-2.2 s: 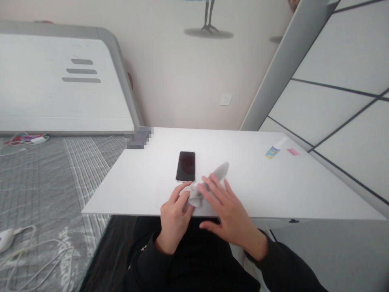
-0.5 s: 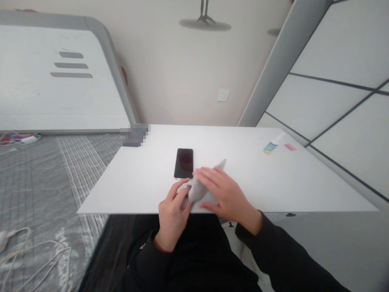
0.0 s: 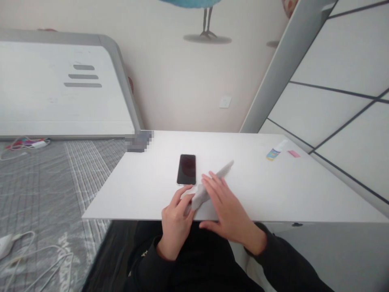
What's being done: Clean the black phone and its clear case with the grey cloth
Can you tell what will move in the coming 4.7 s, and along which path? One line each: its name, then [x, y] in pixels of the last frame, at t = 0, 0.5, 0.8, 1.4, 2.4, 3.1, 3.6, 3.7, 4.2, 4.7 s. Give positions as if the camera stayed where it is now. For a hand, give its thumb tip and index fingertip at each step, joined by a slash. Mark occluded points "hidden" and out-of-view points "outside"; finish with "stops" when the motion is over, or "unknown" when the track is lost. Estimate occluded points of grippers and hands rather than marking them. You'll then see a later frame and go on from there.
grey cloth: [205, 189] [213, 177] [201, 197] [219, 192] [226, 171] [208, 174] [212, 175] [220, 171] [216, 174] [215, 175]
black phone: [199, 197] [202, 187] [198, 200] [205, 188] [214, 182] [214, 184] [214, 181] [214, 179] [214, 178] hidden
left hand: [192, 198]/[196, 197] [194, 198]/[195, 197] [190, 199]/[194, 195] [212, 179]/[217, 182] [213, 186]/[212, 186] [210, 187]/[211, 191] [210, 190]/[210, 191] [210, 188]/[209, 187] [210, 187]/[210, 184] [209, 189]/[209, 190]
right hand: [199, 218]/[203, 175] [199, 213]/[204, 174] [196, 222]/[193, 185] [224, 196]/[216, 179] [234, 169]/[223, 158] [215, 187]/[213, 159] [213, 182]/[212, 161] [214, 176]/[214, 162] [212, 174]/[211, 166] [206, 189]/[212, 157]

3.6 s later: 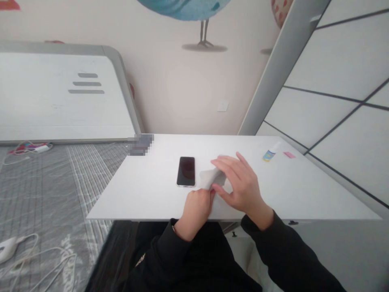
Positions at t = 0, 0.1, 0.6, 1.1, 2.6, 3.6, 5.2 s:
right hand: [211, 184]/[211, 165] [212, 179]/[212, 166] [211, 177]/[209, 170] [205, 191]/[210, 161] [210, 193]/[211, 161] [208, 194]/[211, 160] [213, 189]/[213, 162]

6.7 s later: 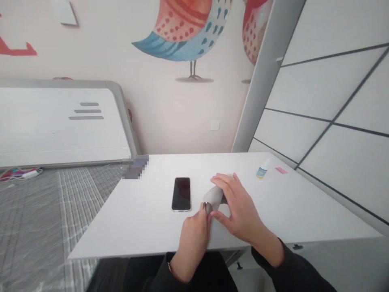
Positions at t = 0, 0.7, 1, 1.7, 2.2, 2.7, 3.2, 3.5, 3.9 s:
grey cloth: [215, 195] [216, 207] [228, 208] [212, 214] [215, 215] [213, 218] [208, 212] [211, 211] [214, 210]
black phone: [208, 207] [215, 214] [216, 216] [204, 221] [207, 219] [204, 225] [217, 209] [218, 206] [204, 221]
left hand: [204, 216]/[208, 218] [206, 217]/[209, 222] [209, 219]/[208, 220] [201, 221]/[204, 223] [202, 225]/[208, 226] [204, 228]/[209, 233] [203, 229]/[208, 235] [204, 227]/[209, 229] [204, 227]/[209, 228]
right hand: [206, 220]/[206, 186] [215, 209]/[213, 201] [233, 205]/[229, 203] [208, 226]/[205, 201] [202, 231]/[214, 195] [203, 244]/[204, 205] [199, 263]/[198, 209] [198, 257]/[200, 206] [200, 235]/[204, 203]

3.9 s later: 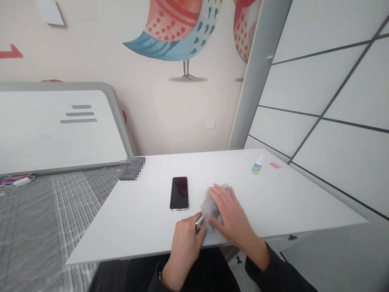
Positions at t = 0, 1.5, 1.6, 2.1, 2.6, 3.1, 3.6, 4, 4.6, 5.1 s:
grey cloth: [211, 208] [205, 213] [203, 221] [200, 221] [211, 204] [199, 222] [207, 212] [197, 213] [207, 207] [212, 213]
black phone: [202, 219] [215, 202] [217, 200] [214, 205] [204, 219] [216, 200] [202, 227] [213, 201] [208, 228] [210, 227]
left hand: [202, 225]/[207, 226] [203, 226]/[207, 226] [203, 225]/[206, 227] [202, 226]/[207, 230] [203, 221]/[205, 230] [203, 224]/[206, 228] [203, 224]/[207, 226] [202, 224]/[207, 230] [217, 218]/[219, 216] [212, 219]/[218, 222]
right hand: [199, 232]/[202, 201] [195, 254]/[194, 202] [196, 243]/[196, 199] [196, 251]/[196, 201] [198, 226]/[203, 196] [195, 255]/[193, 204] [197, 239]/[201, 199] [187, 264]/[189, 210] [220, 224]/[208, 200] [200, 231]/[195, 215]

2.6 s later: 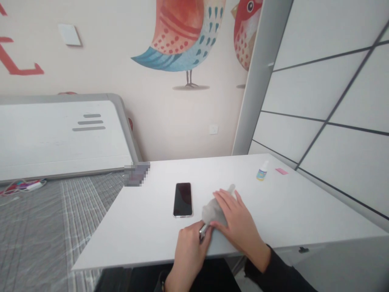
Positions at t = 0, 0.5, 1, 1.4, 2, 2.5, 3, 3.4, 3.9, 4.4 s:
grey cloth: [215, 211] [202, 229] [210, 219] [200, 220] [210, 214] [215, 220] [205, 225] [210, 213] [208, 213] [210, 218]
black phone: [207, 226] [219, 207] [205, 234] [216, 208] [211, 236] [214, 235] [212, 227] [211, 222] [210, 222] hidden
left hand: [206, 229]/[209, 238] [206, 231]/[210, 236] [207, 231]/[211, 234] [206, 231]/[210, 237] [220, 225]/[222, 224] [215, 226]/[222, 229] unknown
right hand: [202, 234]/[206, 202] [198, 264]/[196, 210] [200, 248]/[204, 205] [190, 274]/[192, 217] [223, 232]/[210, 207] [203, 238]/[197, 222] [215, 218]/[200, 201] [195, 239]/[202, 195] [212, 198]/[201, 199] [213, 198]/[200, 200]

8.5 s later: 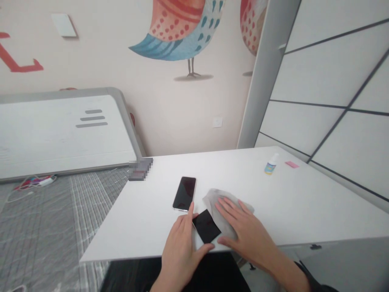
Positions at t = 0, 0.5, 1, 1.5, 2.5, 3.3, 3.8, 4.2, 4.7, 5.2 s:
grey cloth: [224, 209] [215, 221] [217, 227] [234, 211] [211, 221] [224, 225] [232, 212] [214, 226] [223, 212] [235, 210]
black phone: [209, 224] [217, 219] [220, 218] [212, 226] [223, 212] [214, 224] [212, 225] [223, 211] [207, 227] [213, 224]
right hand: [209, 264]/[207, 216] [203, 262]/[201, 218] [214, 271]/[209, 218] [214, 258]/[214, 213] [204, 266]/[200, 218] [214, 267]/[208, 222] [220, 258]/[214, 218] [213, 268]/[206, 220] [205, 253]/[203, 213] [222, 252]/[218, 211]

